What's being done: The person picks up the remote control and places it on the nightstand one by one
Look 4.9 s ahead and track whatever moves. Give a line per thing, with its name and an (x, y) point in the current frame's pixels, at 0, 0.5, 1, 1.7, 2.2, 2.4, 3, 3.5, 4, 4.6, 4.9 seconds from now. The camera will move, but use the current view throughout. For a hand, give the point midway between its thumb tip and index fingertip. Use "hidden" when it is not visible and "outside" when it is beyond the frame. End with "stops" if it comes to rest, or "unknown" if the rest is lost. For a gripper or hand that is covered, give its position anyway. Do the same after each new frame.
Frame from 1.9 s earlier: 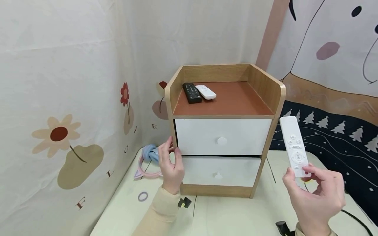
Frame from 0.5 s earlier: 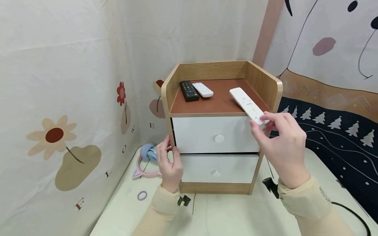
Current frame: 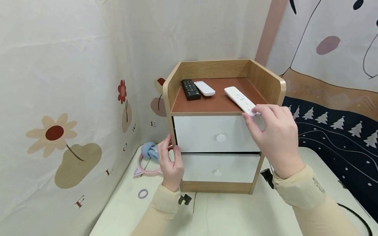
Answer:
long white remote control: (240, 100) (233, 95) (227, 92) (224, 88) stops
right hand: (245, 114) (237, 106) (231, 103) (226, 99) (227, 98) (227, 98) (231, 94) (240, 103) (257, 113) (287, 130) (292, 141)

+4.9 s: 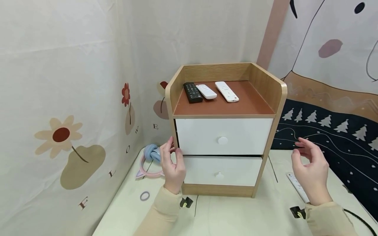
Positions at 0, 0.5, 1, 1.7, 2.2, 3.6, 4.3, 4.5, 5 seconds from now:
white remote control with red button: (298, 187) (298, 187) (298, 187) (298, 185) (298, 186) (290, 169) (291, 142) (296, 135) (277, 128)
right hand: (294, 144) (295, 165) (300, 184) (299, 199) (300, 199) (287, 179) (285, 158) (289, 153) (276, 146)

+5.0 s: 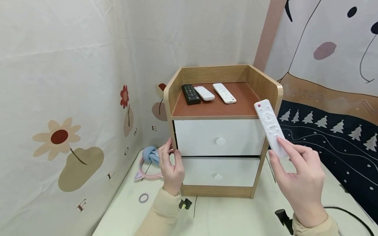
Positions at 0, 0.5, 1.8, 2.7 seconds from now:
white remote control with red button: (271, 128) (264, 115) (246, 101) (232, 92)
right hand: (272, 146) (265, 130) (243, 109) (230, 99)

